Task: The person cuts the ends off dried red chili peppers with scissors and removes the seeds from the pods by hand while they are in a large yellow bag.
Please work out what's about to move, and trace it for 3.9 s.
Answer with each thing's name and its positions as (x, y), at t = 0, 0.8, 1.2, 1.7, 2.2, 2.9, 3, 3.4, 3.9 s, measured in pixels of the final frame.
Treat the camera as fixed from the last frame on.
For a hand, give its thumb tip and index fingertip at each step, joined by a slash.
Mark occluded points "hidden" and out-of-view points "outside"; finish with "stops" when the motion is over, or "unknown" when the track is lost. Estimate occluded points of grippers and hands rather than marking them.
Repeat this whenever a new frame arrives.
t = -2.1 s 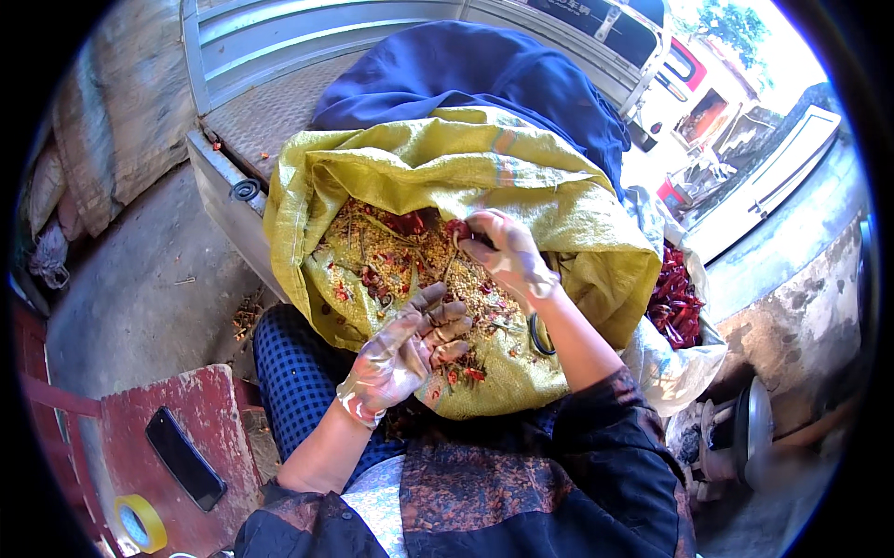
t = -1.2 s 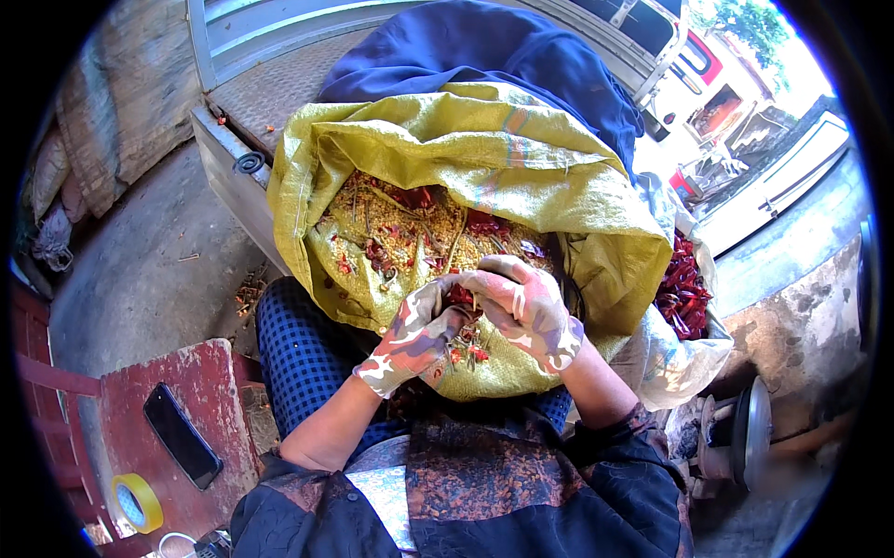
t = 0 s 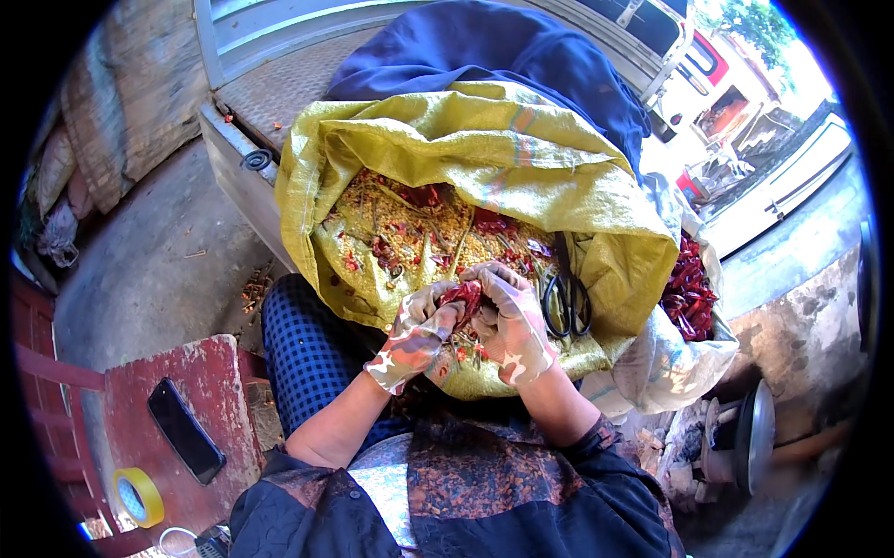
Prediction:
bunch of dried red chili peppers: (462, 297) (460, 296) (423, 291) (400, 284) (409, 288) (446, 295) (446, 294) (445, 301) (437, 291)
dried red chili pepper: (418, 195) (418, 195) (418, 195) (429, 190) (470, 259) hidden hidden hidden hidden
left hand: (456, 309)/(462, 293) (459, 319)/(466, 288) (413, 295)/(427, 273) (396, 284)/(408, 269) (409, 282)/(422, 252) (438, 295)/(439, 263) (444, 296)/(447, 253) (437, 290)/(465, 270) (445, 314)/(458, 300)
right hand: (481, 277)/(472, 277) (487, 255)/(478, 257) (471, 261)/(452, 256) (441, 181)/(443, 177) (499, 256)/(494, 247) (496, 218)/(493, 220) (513, 174)/(513, 163) (520, 145)/(524, 144) (512, 208)/(496, 184)

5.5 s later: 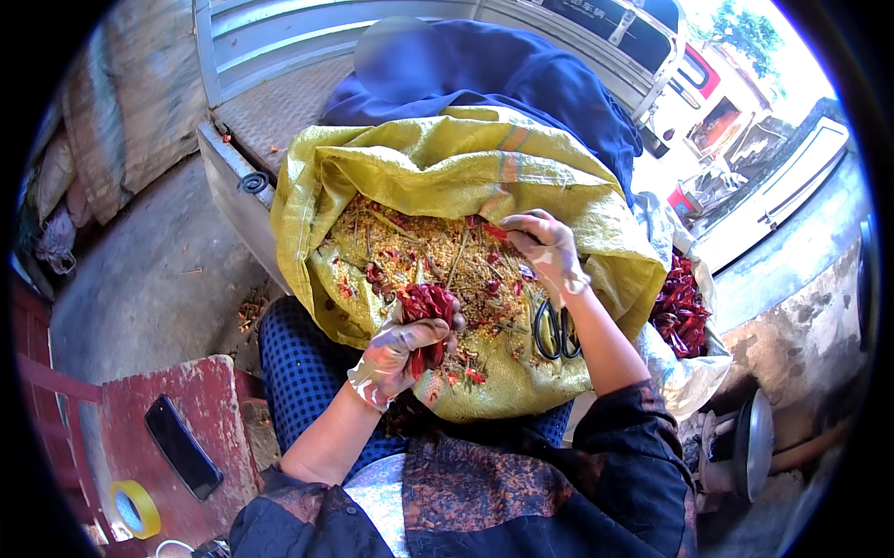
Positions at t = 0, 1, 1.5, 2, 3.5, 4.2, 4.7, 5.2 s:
bunch of dried red chili peppers: (426, 315) (426, 314) (431, 320) (433, 324) (418, 328) (416, 316) (492, 295) hidden
dried red chili pepper: hidden (521, 246) (484, 302) hidden hidden hidden hidden hidden
left hand: (436, 337)/(446, 303) (437, 321)/(445, 285) (435, 316)/(452, 305) (431, 323)/(455, 308) (444, 349)/(438, 319) (415, 330)/(437, 303) (440, 345)/(457, 292) (439, 334)/(465, 292)
right hand: (519, 230)/(515, 217) (538, 257)/(530, 228) (502, 296)/(491, 286) (494, 304)/(492, 286) (496, 301)/(489, 305) (429, 365)/(441, 295) (496, 325)/(513, 272) (692, 283)/(701, 278)

